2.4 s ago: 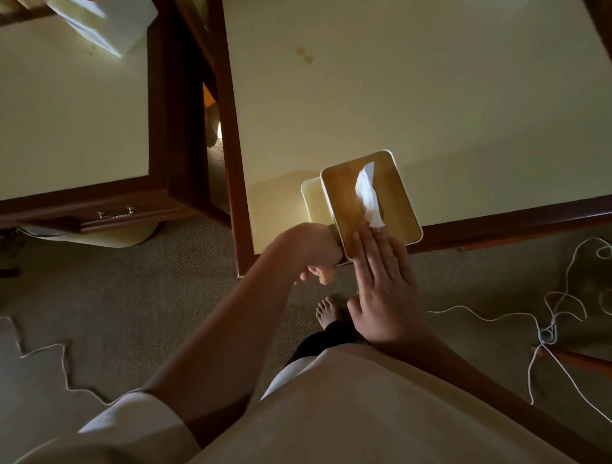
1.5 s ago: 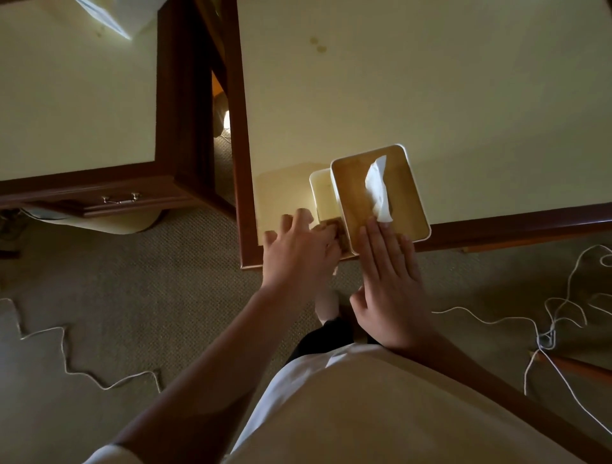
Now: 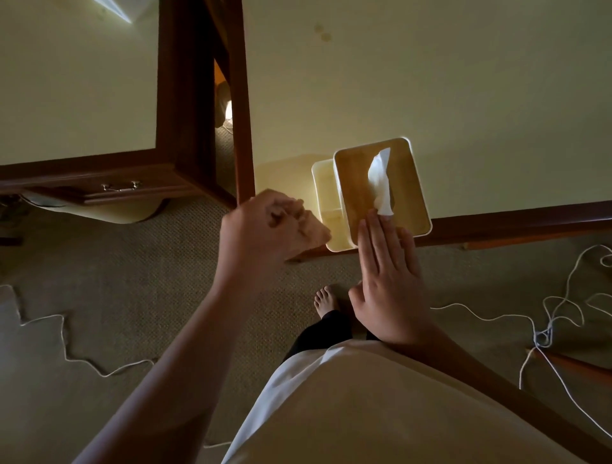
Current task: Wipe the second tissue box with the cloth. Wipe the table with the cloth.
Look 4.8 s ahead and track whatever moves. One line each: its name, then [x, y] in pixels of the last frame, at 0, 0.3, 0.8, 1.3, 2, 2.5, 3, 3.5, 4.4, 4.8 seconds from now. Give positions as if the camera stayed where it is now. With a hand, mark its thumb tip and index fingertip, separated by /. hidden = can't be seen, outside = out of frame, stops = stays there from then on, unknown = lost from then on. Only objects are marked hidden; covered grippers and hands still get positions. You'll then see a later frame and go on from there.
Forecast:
white tissue box with wooden lid: [376, 194] [376, 193] [377, 193] [376, 194] [373, 195] [373, 194] [374, 192] [361, 194] [336, 186] [336, 186]
orange cloth: [308, 230] [328, 226] [337, 226] [333, 223] [339, 233] [333, 224] [329, 230] [325, 240] [373, 241] [445, 247]
left hand: [298, 211]/[298, 201] [331, 210]/[327, 205] [340, 227]/[339, 225] [339, 231]/[334, 229] [336, 224]/[329, 218] [327, 247]/[323, 244] [335, 251]/[329, 235] [320, 218]/[325, 230] [371, 223]/[373, 209] [433, 221]/[429, 210]
right hand: [360, 280]/[370, 222] [362, 279]/[369, 221] [359, 278]/[369, 221] [359, 279]/[368, 223] [359, 281]/[366, 223] [357, 282]/[366, 223] [357, 282]/[366, 223] [344, 264]/[355, 225] [401, 230]/[396, 227] [467, 233]/[473, 233]

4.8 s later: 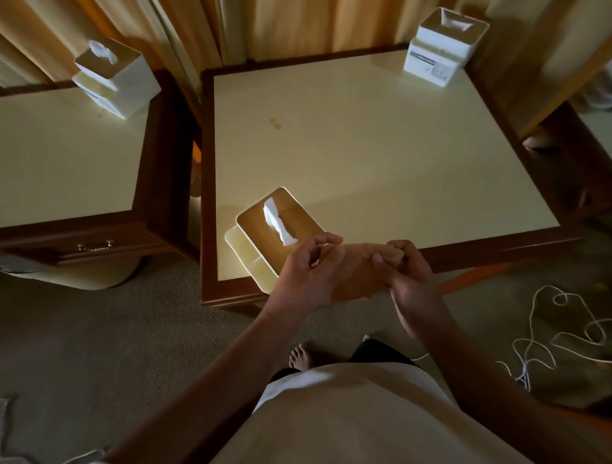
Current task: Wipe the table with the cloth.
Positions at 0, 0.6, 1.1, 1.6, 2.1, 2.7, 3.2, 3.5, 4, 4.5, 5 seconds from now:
orange cloth: [359, 270] [392, 247] [354, 246] [360, 238] [343, 200] [296, 160] [272, 140] [261, 122] [261, 120] [263, 113] [255, 108]
left hand: [343, 248]/[342, 241] [370, 241]/[373, 221] [380, 255]/[366, 232] [383, 251]/[372, 227] [358, 203]/[354, 191] [314, 164]/[302, 144] [286, 140]/[274, 127] [276, 121]/[266, 109] [279, 121]/[268, 110] [279, 116]/[268, 101] [269, 112]/[260, 97]
right hand: [375, 258]/[380, 258] [400, 239]/[399, 221] [406, 266]/[408, 237] [404, 263]/[404, 234] [387, 221]/[385, 198] [341, 171]/[341, 153] [315, 143]/[318, 129] [307, 141]/[314, 124] [293, 132]/[297, 116] stops

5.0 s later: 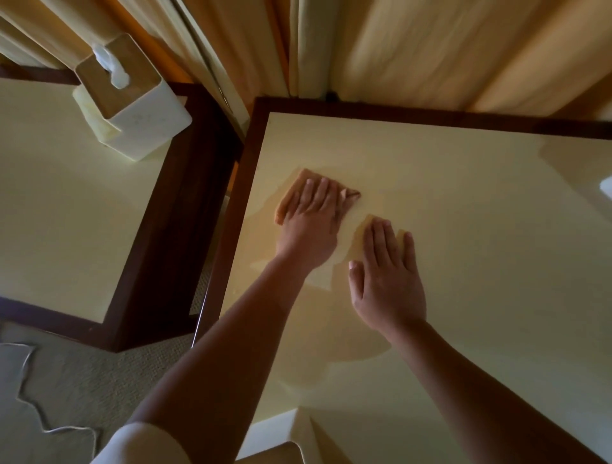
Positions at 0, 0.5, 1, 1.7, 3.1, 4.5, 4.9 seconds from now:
orange cloth: [313, 196] [294, 196] [280, 174] [270, 138] [307, 186] [314, 196] [314, 197]
left hand: [331, 210]/[325, 177] [310, 210]/[305, 179] [299, 184]/[292, 155] [291, 143]/[281, 116] [284, 179]/[272, 174] [273, 220]/[285, 208] [267, 220]/[278, 213]
right hand: [358, 261]/[378, 227] [358, 262]/[378, 226] [326, 205]/[341, 175] [325, 204]/[341, 172] [326, 192]/[343, 177] [343, 227]/[334, 214] [342, 228]/[336, 227]

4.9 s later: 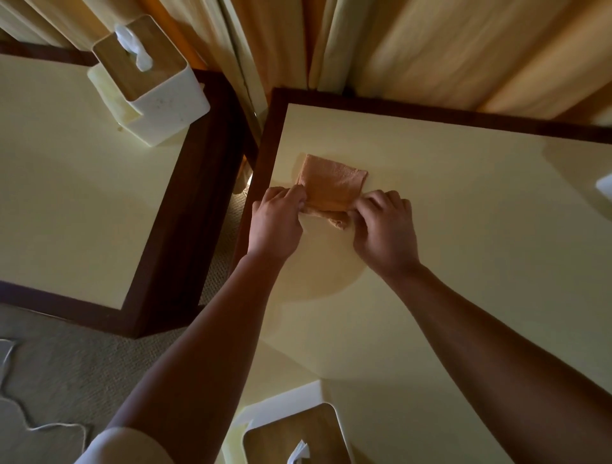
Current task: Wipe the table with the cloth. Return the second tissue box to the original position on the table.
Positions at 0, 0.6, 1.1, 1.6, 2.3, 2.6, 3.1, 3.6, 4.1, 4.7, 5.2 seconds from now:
white tissue box with wooden lid: [287, 430] [287, 430] [287, 430] [287, 430] [287, 430] [287, 430] [320, 357] [319, 330] [325, 249] [309, 187] [308, 132]
orange cloth: [331, 188] [339, 196] [412, 274] [454, 391] outside outside outside outside outside hidden hidden
left hand: [289, 208]/[300, 202] [314, 239]/[328, 208] [393, 333]/[408, 287] outside/[459, 422] outside outside [260, 452]/[269, 413] [236, 398]/[236, 406] [258, 296]/[258, 288] [255, 200]/[260, 198] [261, 127]/[259, 135]
right hand: [364, 218]/[358, 216] [366, 240]/[355, 213] [450, 339]/[435, 309] outside/[488, 446] outside outside outside [334, 463]/[351, 427] [373, 300]/[374, 270] [339, 173]/[344, 148] [340, 104]/[345, 84]

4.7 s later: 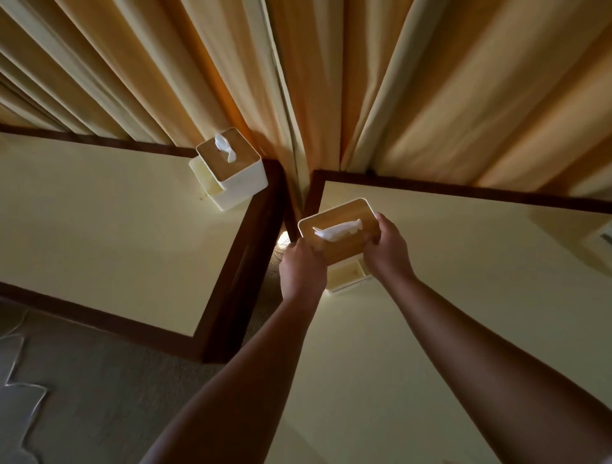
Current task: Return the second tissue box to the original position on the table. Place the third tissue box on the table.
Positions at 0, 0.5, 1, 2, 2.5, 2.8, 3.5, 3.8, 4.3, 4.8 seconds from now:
white tissue box with wooden lid: [341, 242] [340, 198] stops
orange cloth: hidden hidden hidden outside outside outside outside outside [182, 434] [101, 327]
left hand: [310, 248]/[311, 247] [312, 199]/[309, 204] [311, 196]/[310, 209] outside outside outside outside outside outside/[140, 432] [50, 347]/[64, 325]
right hand: [370, 230]/[372, 213] [368, 183]/[370, 170] [366, 184]/[381, 170] outside outside outside outside outside [198, 453]/[165, 420] [91, 340]/[83, 316]

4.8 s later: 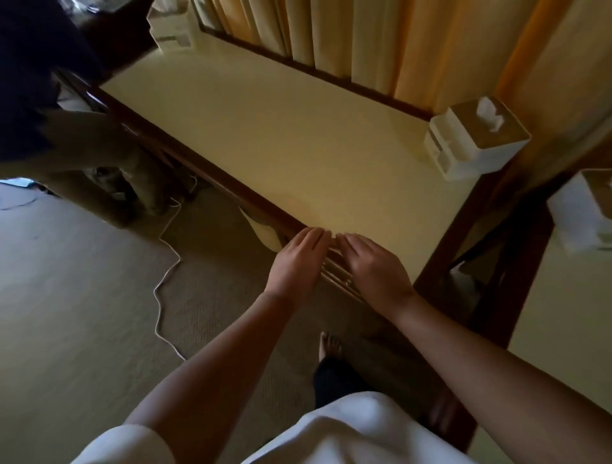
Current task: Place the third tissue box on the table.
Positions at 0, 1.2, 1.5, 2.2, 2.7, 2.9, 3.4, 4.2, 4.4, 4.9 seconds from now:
orange cloth: [333, 251] [268, 169] [263, 175] [258, 184] stops
white tissue box with wooden lid: [475, 138] [475, 138] [475, 138] [475, 138] [475, 138] [475, 138] [477, 138] [421, 142] [368, 161] [308, 177]
left hand: [322, 253]/[326, 237] [232, 164]/[245, 164] [228, 171]/[236, 171] [297, 147]/[319, 138] [384, 125]/[404, 117] [422, 114]/[438, 107] [469, 94]/[470, 85] [399, 101]/[409, 95] [342, 123]/[352, 117] [273, 147]/[287, 140]
right hand: [346, 260]/[342, 235] [260, 192]/[256, 172] [241, 188]/[252, 177] [291, 164]/[318, 156] [369, 154]/[399, 153] [412, 142]/[440, 144] [485, 124]/[502, 150] [420, 130]/[445, 144] [360, 150]/[392, 161] [300, 170]/[325, 172]

